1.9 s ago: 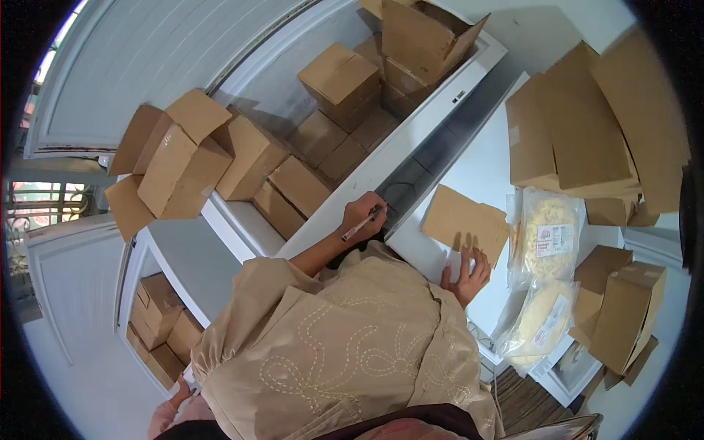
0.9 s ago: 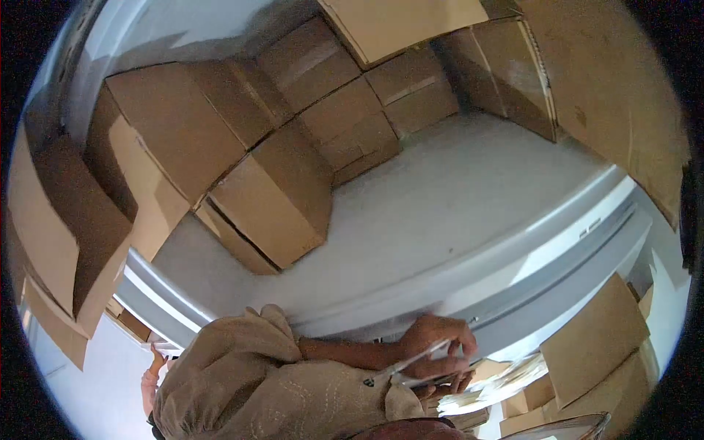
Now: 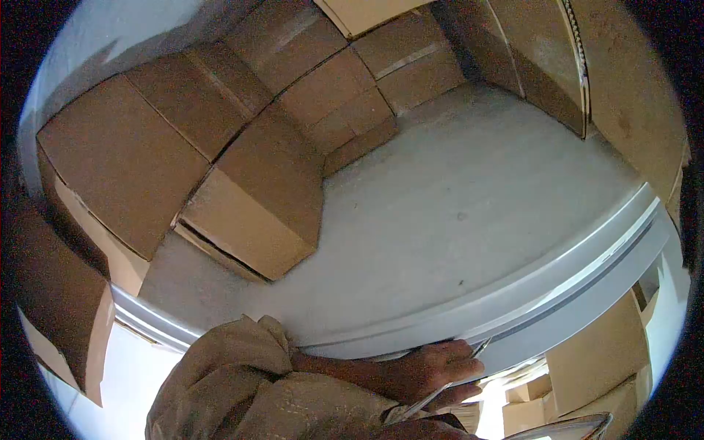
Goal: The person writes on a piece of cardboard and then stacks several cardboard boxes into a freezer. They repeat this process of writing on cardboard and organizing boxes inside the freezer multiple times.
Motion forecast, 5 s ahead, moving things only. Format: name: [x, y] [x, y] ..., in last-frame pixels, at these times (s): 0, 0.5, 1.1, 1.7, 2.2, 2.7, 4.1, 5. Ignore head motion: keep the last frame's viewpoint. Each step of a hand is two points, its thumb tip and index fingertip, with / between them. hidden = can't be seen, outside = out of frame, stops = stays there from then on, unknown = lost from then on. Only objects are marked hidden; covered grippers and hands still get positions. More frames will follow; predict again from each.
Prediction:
pen: [442, 387] [434, 391] [422, 386] outside hidden hidden outside hidden
small taped cardboard box: [535, 408] [535, 408] [535, 408] [535, 408] [535, 408] [535, 408] [513, 427] outside
left hand: [473, 393]/[477, 376] [468, 386]/[477, 368] [471, 371]/[474, 361] unknown

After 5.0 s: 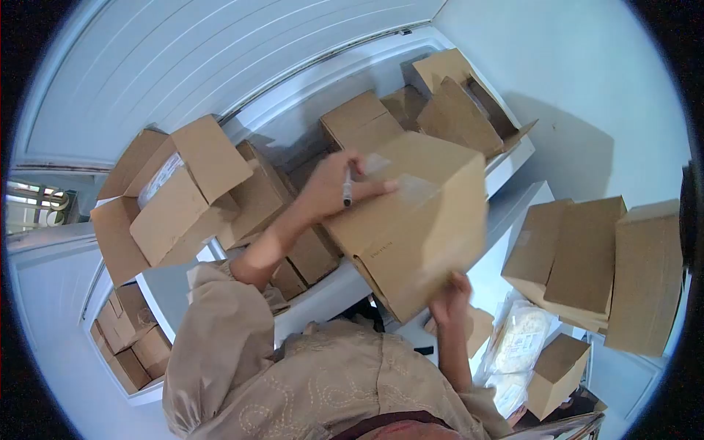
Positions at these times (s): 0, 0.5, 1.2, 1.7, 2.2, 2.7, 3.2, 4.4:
pen: [348, 185] [318, 145] [316, 160] [343, 195] [316, 171] [469, 272] [537, 381] hidden
small taped cardboard box: [409, 220] [336, 172] [325, 180] [323, 172] stops
left hand: [392, 191]/[364, 182] [335, 152]/[318, 140] [319, 161]/[310, 152] [351, 185]/[338, 185] [333, 146]/[336, 146] [495, 260]/[486, 260] [542, 385]/[543, 382] unknown
right hand: [456, 273]/[442, 257] [371, 197]/[354, 187] [366, 188]/[356, 193] [331, 200]/[321, 202] [324, 178]/[315, 175] [514, 328]/[502, 310] [518, 425]/[520, 418] [635, 335]/[635, 318]

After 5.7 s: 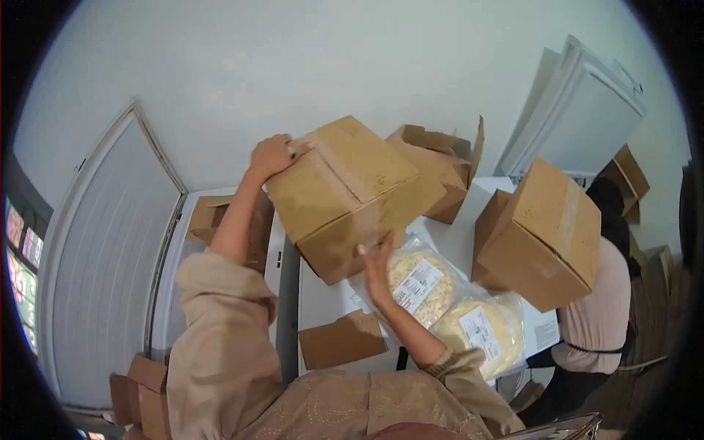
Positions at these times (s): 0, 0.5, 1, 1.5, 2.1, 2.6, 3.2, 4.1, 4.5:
pen: hidden [179, 266] [251, 231] [297, 209] [319, 309] [359, 327] [359, 330] hidden hidden
flat cardboard piece: [342, 340] [342, 340] [342, 340] [342, 340] [344, 340] [357, 356] [360, 360] hidden hidden
stained taped cardboard box: [347, 198] [265, 253] [283, 214] [358, 178] [349, 193] [349, 193] [349, 193] hidden hidden
left hand: [310, 149]/[286, 151] [197, 230]/[192, 244] [201, 211]/[212, 204] [289, 207]/[290, 209] [317, 324]/[314, 320] [348, 337]/[354, 327] [354, 345]/[355, 328] outside outside
right hand: [364, 250]/[390, 232] [293, 294]/[328, 253] [298, 272]/[331, 226] [376, 234]/[403, 203] [349, 380]/[348, 360] [360, 394]/[368, 377] outside outside outside

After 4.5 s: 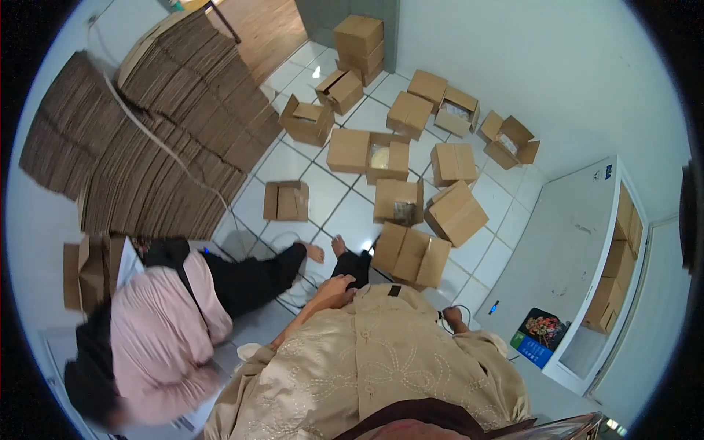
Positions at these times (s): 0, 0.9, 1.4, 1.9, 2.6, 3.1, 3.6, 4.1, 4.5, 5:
plain closed cardboard box: [349, 151] [349, 151] [349, 151] [349, 151] [349, 151] [349, 151] [361, 121] [370, 121] stops
left hand: [352, 292]/[349, 282] [299, 156]/[300, 155] [283, 150]/[284, 151] [319, 141]/[319, 137] [319, 131]/[322, 127] [330, 118]/[330, 118] [395, 87]/[397, 88] [395, 94]/[394, 97] [415, 95]/[417, 92] [416, 112]/[421, 110]
right hand: [439, 309]/[440, 310] [395, 239]/[396, 243] [397, 189]/[399, 192] [364, 165]/[363, 179] [330, 147]/[353, 154] [372, 110]/[382, 114] [377, 122]/[384, 123] [397, 122]/[404, 120] [402, 112]/[425, 111] [403, 119]/[423, 115]

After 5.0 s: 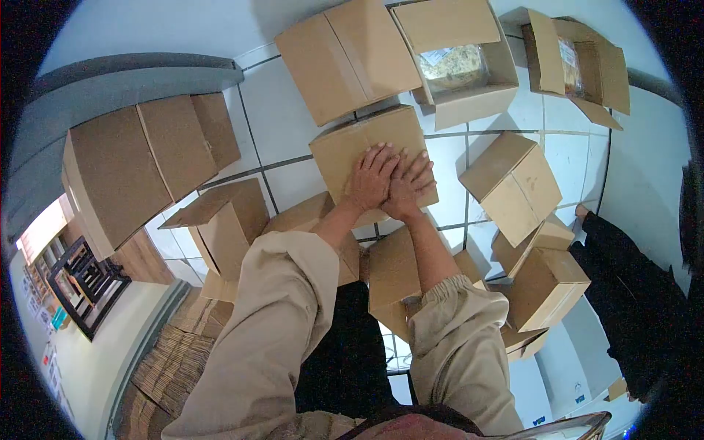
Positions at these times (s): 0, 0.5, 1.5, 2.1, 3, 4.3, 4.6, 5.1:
small taped cardboard box: [372, 159] [372, 161] [372, 165] [382, 178] outside [557, 428] [560, 433] [582, 408]
right hand: [375, 198]/[406, 151] [376, 203]/[407, 155] [367, 202]/[407, 150] [425, 185]/[444, 185] outside outside outside [573, 426]/[572, 421]

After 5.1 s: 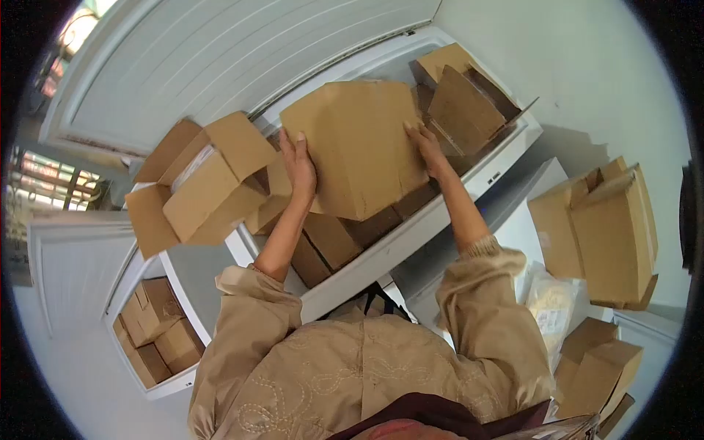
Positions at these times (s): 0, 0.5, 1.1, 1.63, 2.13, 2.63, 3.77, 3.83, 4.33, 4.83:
small taped cardboard box: [357, 146] [335, 150] [342, 153] [340, 150] [341, 157] stops
open box with orange food packet: [471, 101] [471, 101] [471, 101] [471, 101] [471, 101] [476, 107] [679, 233] [676, 238] [646, 194] hidden
left hand: [301, 134]/[288, 129] [350, 163]/[322, 141] [334, 134]/[309, 129] [345, 143]/[325, 119] [343, 175]/[338, 146] [442, 95]/[448, 90] [522, 65]/[524, 49] [488, 78]/[487, 65] [430, 164]/[429, 168] [418, 167]/[423, 171]
right hand: [409, 124]/[408, 125] [354, 135]/[363, 136] [382, 150]/[388, 155] [382, 155]/[368, 159] [424, 112]/[433, 106] [513, 137]/[511, 139] unknown

